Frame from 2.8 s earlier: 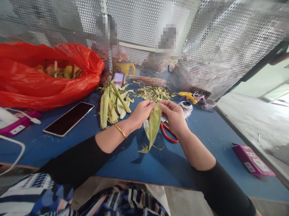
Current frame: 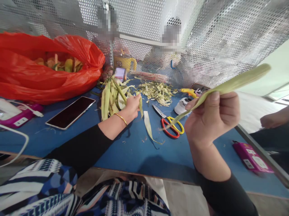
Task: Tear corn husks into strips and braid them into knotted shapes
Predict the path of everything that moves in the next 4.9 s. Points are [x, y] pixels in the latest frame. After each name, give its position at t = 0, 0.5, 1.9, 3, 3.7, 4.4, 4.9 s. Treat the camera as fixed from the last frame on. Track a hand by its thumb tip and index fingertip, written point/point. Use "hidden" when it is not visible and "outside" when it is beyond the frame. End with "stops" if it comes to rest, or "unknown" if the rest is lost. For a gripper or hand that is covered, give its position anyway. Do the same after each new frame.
green corn husk leaf: [141, 107] [147, 109] [159, 119] [160, 119] [157, 120] stops
long green corn husk strip: [217, 91] [156, 124] [162, 131] stops
left hand: [141, 94]/[139, 99] [149, 95]/[147, 100] [165, 104]/[159, 105] [165, 104]/[155, 104] [159, 106]/[159, 106] stops
right hand: [212, 93]/[208, 102] [155, 114]/[157, 118] [160, 106]/[160, 103] [159, 105]/[160, 104] [158, 104]/[161, 106] [158, 105]/[160, 107] [160, 106]/[161, 108]

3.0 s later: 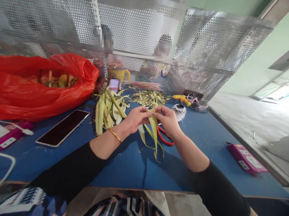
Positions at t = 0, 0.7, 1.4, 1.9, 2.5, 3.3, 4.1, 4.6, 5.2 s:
green corn husk leaf: [154, 127] [151, 128] [150, 128] [152, 129] [152, 127] [150, 125] [150, 125] [149, 125] [147, 122]
left hand: [157, 112]/[148, 113] [152, 114]/[152, 115] [150, 114]/[151, 115] [150, 115]/[152, 115] [151, 112]/[152, 113] [151, 110]/[150, 111] [153, 109]/[151, 113] [151, 109]/[149, 113] [148, 108]/[147, 111]

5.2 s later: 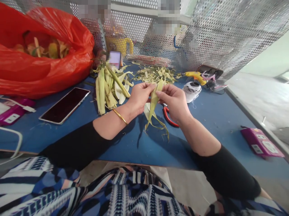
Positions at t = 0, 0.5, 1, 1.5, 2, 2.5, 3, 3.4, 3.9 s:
right hand: [156, 91]/[160, 94] [158, 90]/[162, 94] [160, 87]/[163, 94] [171, 80]/[172, 81] [156, 92]/[160, 94] [154, 93]/[159, 95] [158, 92]/[158, 90] [159, 89]/[162, 79] [153, 95]/[157, 96]

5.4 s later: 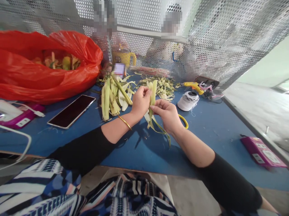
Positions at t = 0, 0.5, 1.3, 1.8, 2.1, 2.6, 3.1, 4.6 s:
green corn husk leaf: [152, 102] [157, 92] [151, 89] [147, 90] [142, 89] [146, 87] [154, 88] [166, 99]
short green corn husk strip: hidden [166, 85] [164, 88] [168, 89] [173, 87] [190, 79] hidden hidden
left hand: [150, 89]/[150, 94] [160, 95]/[159, 98] [153, 93]/[153, 94] [150, 93]/[149, 93] [146, 92]/[145, 93] [150, 91]/[147, 92] [159, 96]/[158, 96] [171, 106]/[170, 108]
right hand: [149, 106]/[152, 107] [161, 98]/[163, 101] [162, 97]/[166, 102] [167, 94]/[171, 101] [171, 92]/[175, 100] [180, 89]/[183, 95] [158, 103]/[162, 106] [174, 91]/[177, 94]

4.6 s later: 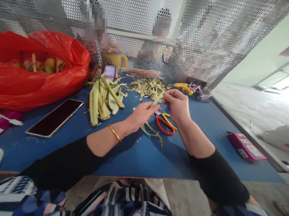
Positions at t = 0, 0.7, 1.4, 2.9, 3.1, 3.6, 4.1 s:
green corn husk leaf: [156, 101] [148, 112] [136, 106] [127, 104] [130, 106] [135, 109] [137, 110]
pale corn husk strip: [144, 128] [144, 128] [144, 128] [140, 122] [140, 123] [139, 114] hidden
left hand: [161, 108]/[160, 110] [151, 100]/[153, 105] [140, 94]/[142, 95] [131, 94]/[134, 96] [134, 96]/[137, 99] [140, 99]/[144, 100] [143, 102]/[144, 105]
right hand: [163, 93]/[166, 96] [155, 100]/[158, 104] [157, 84]/[160, 84] [138, 112]/[140, 112] [137, 113]/[137, 113] [143, 98]/[146, 102] [143, 97]/[146, 101]

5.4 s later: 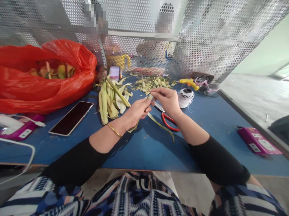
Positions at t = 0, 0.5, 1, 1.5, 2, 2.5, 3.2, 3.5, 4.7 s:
green corn husk leaf: [145, 104] [136, 104] [141, 110] [143, 112] [143, 111] [144, 111] [153, 102] [155, 98] [140, 102]
long green corn husk strip: [161, 126] [160, 124] [149, 115] hidden hidden hidden hidden hidden hidden
left hand: [152, 100]/[154, 105] [141, 96]/[142, 101] [145, 99]/[148, 101] [150, 100]/[153, 104] [151, 103]/[154, 107] [150, 101]/[154, 106] [154, 102]/[151, 110] [151, 101]/[147, 108] [139, 93]/[141, 92]
right hand: [151, 94]/[149, 94] [146, 113]/[149, 114] [148, 98]/[153, 101] [149, 96]/[153, 98] [147, 97]/[148, 93] [149, 93]/[156, 99] [155, 90]/[160, 95] [164, 83]/[168, 88] [138, 115]/[140, 116]

